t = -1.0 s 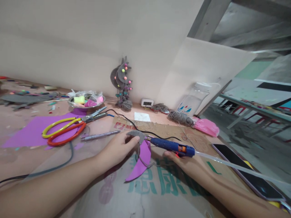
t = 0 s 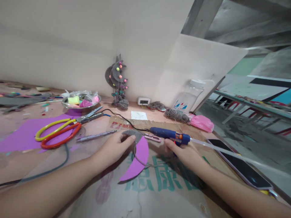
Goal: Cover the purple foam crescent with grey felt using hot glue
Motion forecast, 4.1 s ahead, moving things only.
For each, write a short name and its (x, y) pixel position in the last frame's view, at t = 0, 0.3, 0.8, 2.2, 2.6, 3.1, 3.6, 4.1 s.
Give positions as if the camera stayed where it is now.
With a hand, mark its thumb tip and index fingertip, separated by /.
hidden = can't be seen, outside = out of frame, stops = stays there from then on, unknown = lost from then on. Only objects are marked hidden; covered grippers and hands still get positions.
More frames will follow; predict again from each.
blue hot glue gun: (171, 135) (180, 128) (154, 105) (147, 110) stops
purple foam crescent partly wrapped in grey yarn: (142, 153) (142, 155) (143, 153) hidden (143, 154) (142, 156) (143, 160) (145, 157)
right hand: (165, 138)/(169, 151) (173, 132)/(171, 143) (150, 111)/(151, 110) (150, 146)/(150, 148) (153, 135)/(152, 138) (151, 136)/(151, 139) (151, 136)/(151, 139) (156, 132)/(154, 128)

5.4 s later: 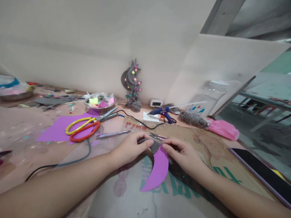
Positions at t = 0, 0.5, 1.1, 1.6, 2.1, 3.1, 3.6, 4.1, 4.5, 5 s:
small pink and silver craft knife: (158, 137) (158, 137) (158, 137) (158, 137) (158, 137) (158, 137) (158, 137) (163, 137) (174, 126) (163, 150)
left hand: (155, 141)/(152, 145) (155, 144)/(153, 150) (155, 143)/(152, 148) (155, 145)/(153, 152) (156, 151)/(155, 151) (157, 149)/(152, 157) (154, 144)/(150, 151) (154, 144)/(149, 153) (153, 143)/(150, 151) (150, 141)/(151, 144)
right hand: (162, 144)/(161, 149) (161, 145)/(161, 150) (160, 148)/(159, 151) (161, 146)/(162, 156) (159, 150)/(163, 156) (160, 148)/(164, 154) (177, 128)/(173, 133) (166, 138)/(162, 137) (178, 132)/(174, 128) (165, 156)/(160, 144)

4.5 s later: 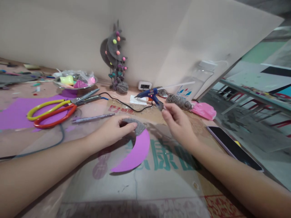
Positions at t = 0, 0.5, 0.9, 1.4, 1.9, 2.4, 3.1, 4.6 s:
small pink and silver craft knife: (160, 105) (147, 131) (143, 131) (143, 132) (144, 131) (143, 132) (150, 134) (143, 132)
left hand: (137, 125)/(133, 132) (134, 123)/(136, 126) (134, 124)/(136, 128) (134, 124)/(131, 132) (135, 125)/(135, 130) (134, 125)/(133, 132) (135, 124)/(134, 132) (134, 125)/(135, 131)
right hand: (164, 112)/(160, 108) (148, 136)/(145, 125) (148, 134)/(142, 127) (149, 133)/(141, 127) (149, 134)/(143, 126) (147, 135)/(143, 129) (150, 139)/(144, 123) (149, 133)/(145, 129)

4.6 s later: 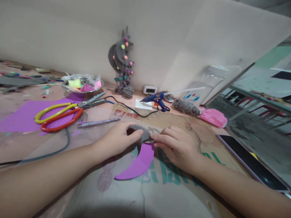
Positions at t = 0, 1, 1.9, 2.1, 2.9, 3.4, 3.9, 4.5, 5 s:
small pink and silver craft knife: (151, 141) (150, 142) (151, 143) (151, 142) (151, 143) (158, 139) (153, 141) (153, 142) (151, 142)

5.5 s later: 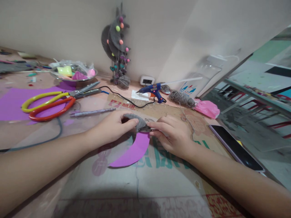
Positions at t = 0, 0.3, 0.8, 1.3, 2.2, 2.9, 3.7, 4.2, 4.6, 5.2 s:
blue hot glue gun: (151, 88) (151, 88) (151, 88) (151, 88) (151, 88) (151, 88) (151, 88) (151, 88) (152, 88) (165, 81)
purple foam crescent partly wrapped in grey yarn: (142, 140) (141, 141) (140, 141) (142, 141) (140, 142) (146, 136) (151, 124) (153, 113) (153, 118) (152, 118)
small pink and silver craft knife: (148, 130) (147, 131) (146, 131) (148, 131) (145, 131) (161, 106) (167, 114) stops
left hand: (137, 121)/(134, 128) (138, 121)/(135, 130) (137, 122)/(135, 129) (137, 121)/(134, 130) (137, 122)/(134, 129) (139, 117)/(136, 125) (138, 113)/(131, 126) (137, 111)/(132, 121) (137, 111)/(130, 120) (136, 111)/(130, 119)
right hand: (152, 131)/(148, 125) (151, 131)/(147, 125) (151, 131)/(146, 127) (152, 131)/(147, 125) (151, 133)/(147, 128) (164, 108)/(160, 102) (157, 131)/(153, 132) (175, 98)/(173, 104) (156, 96)/(158, 92) (161, 91)/(159, 94)

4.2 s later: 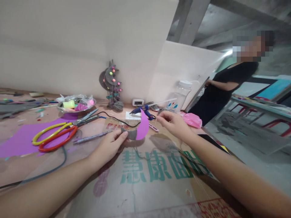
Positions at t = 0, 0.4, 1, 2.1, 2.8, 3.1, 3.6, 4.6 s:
blue hot glue gun: (140, 110) (141, 109) (149, 104) (154, 144) stops
purple foam crescent partly wrapped in grey yarn: (141, 131) (141, 135) (141, 136) (137, 132) (136, 134) stops
left hand: (128, 131)/(125, 141) (128, 132)/(124, 139) (128, 131)/(124, 139) (126, 129)/(123, 134) stops
right hand: (156, 117)/(157, 122) (145, 115)/(147, 111) (148, 111)/(147, 113) (149, 150)/(151, 149) (149, 152)/(154, 151) unknown

